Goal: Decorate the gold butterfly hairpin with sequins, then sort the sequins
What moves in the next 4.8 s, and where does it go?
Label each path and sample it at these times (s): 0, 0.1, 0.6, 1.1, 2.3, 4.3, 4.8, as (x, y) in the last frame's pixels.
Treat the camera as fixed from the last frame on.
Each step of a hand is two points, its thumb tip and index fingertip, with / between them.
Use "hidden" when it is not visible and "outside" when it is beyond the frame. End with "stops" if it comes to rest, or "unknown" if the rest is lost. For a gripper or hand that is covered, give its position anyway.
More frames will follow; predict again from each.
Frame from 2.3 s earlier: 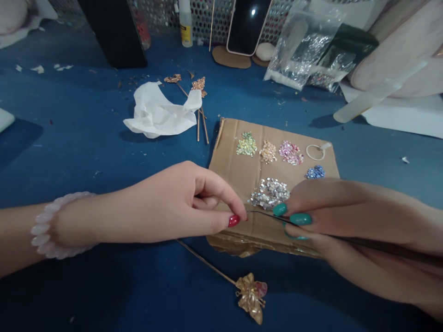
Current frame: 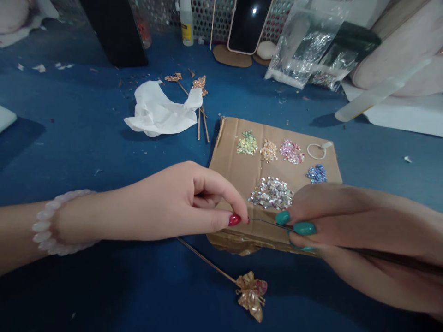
metal tweezers: (346, 247) (347, 247) (348, 247) hidden (330, 254) (323, 257) (318, 258)
left hand: (234, 218)/(244, 228) (234, 217)/(245, 227) (234, 220)/(242, 228) (237, 218)/(242, 226) (232, 224)/(232, 232) (225, 234)/(228, 244) (234, 230)/(231, 249)
right hand: (323, 240)/(302, 235) (323, 238)/(305, 241) (312, 229)/(304, 238) unknown

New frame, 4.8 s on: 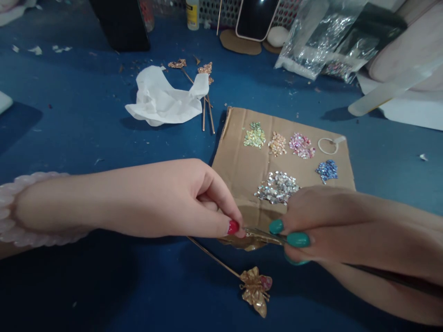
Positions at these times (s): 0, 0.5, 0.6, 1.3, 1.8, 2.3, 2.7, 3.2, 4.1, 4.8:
metal tweezers: hidden (342, 257) (342, 256) hidden hidden hidden (330, 217) (309, 201) (328, 233) (335, 248)
left hand: (241, 226)/(237, 245) (237, 236)/(234, 245) (237, 236)/(233, 247) (233, 232)/(232, 248) (234, 236)/(232, 249) (238, 236)/(239, 248) (234, 236)/(239, 246) (231, 238)/(243, 250) (234, 235)/(221, 255) (224, 238)/(206, 248)

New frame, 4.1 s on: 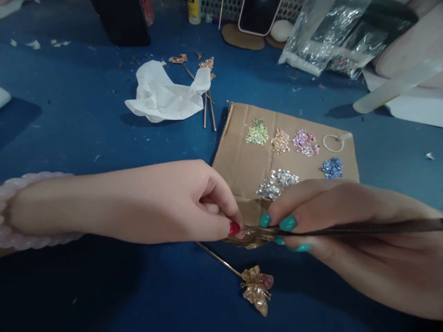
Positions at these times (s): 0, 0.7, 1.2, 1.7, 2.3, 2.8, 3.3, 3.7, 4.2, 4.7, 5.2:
metal tweezers: (339, 231) hidden (385, 222) (364, 253) hidden hidden hidden hidden hidden hidden hidden
left hand: (237, 233)/(223, 253) (226, 235)/(207, 246) (230, 237)/(229, 241) (243, 247)/(215, 241) (222, 272)/(235, 244) (234, 232)/(202, 240) (176, 132)/(238, 164) unknown

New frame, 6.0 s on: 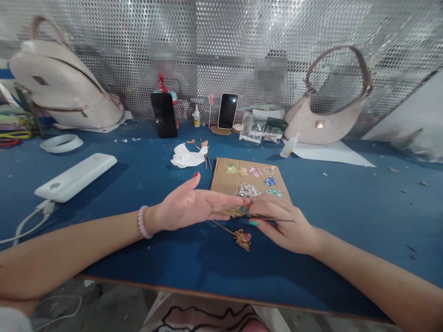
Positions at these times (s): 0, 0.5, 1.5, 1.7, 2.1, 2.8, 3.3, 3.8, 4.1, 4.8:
metal tweezers: (264, 218) (278, 207) (276, 213) (276, 213) (277, 214) (278, 217) (279, 219) (280, 218) (278, 217) (280, 214)
left hand: (204, 171)/(244, 201) (210, 178)/(245, 204) (210, 184)/(243, 209) (209, 184)/(243, 208) (213, 184)/(246, 210) stops
right hand: (254, 216)/(248, 217) (262, 204)/(256, 208) (260, 207)/(254, 215) (260, 208)/(254, 216) (259, 210)/(254, 216) (260, 213)/(254, 220) stops

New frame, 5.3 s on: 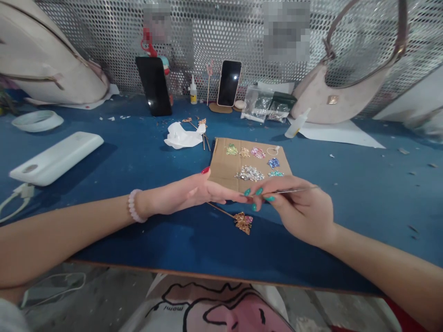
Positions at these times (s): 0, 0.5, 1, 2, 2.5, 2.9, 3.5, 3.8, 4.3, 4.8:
metal tweezers: (282, 192) (266, 181) (272, 187) (281, 198) (281, 202) (281, 201) (284, 201) (284, 207) (289, 212) (292, 191)
left hand: (213, 166)/(250, 198) (219, 191)/(251, 208) (212, 177)/(249, 207) (215, 170)/(247, 214) (212, 168)/(246, 212) (213, 169)/(247, 213) (216, 169)/(247, 215) (212, 169)/(245, 213) (215, 169)/(246, 215) (230, 206)/(230, 219)
right hand: (265, 190)/(260, 196) (258, 184)/(255, 188) (261, 193)/(258, 194) (260, 200)/(256, 209) (259, 203)/(257, 213) (259, 204)/(254, 210) (263, 204)/(257, 211) (258, 207)/(255, 215) (261, 210)/(256, 221) (267, 193)/(263, 198)

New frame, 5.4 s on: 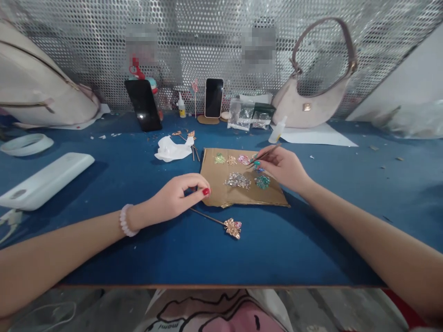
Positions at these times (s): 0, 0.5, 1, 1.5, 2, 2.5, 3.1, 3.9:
metal tweezers: (262, 155) (253, 163) (246, 165) (245, 164) (246, 164) (250, 162) (271, 163) (280, 144)
left hand: (208, 190)/(207, 199) (210, 205)/(222, 194) (210, 205)/(220, 194) (209, 206)/(221, 195) (209, 207)/(221, 195) (209, 207)/(221, 194) (209, 208)/(221, 196) (206, 195)/(214, 191)
right hand: (255, 162)/(255, 159) (247, 170)/(246, 173) (243, 171)/(239, 172) (242, 170)/(240, 171) (244, 170)/(240, 171) (247, 168)/(244, 170) (264, 168)/(263, 170) (272, 148)/(272, 147)

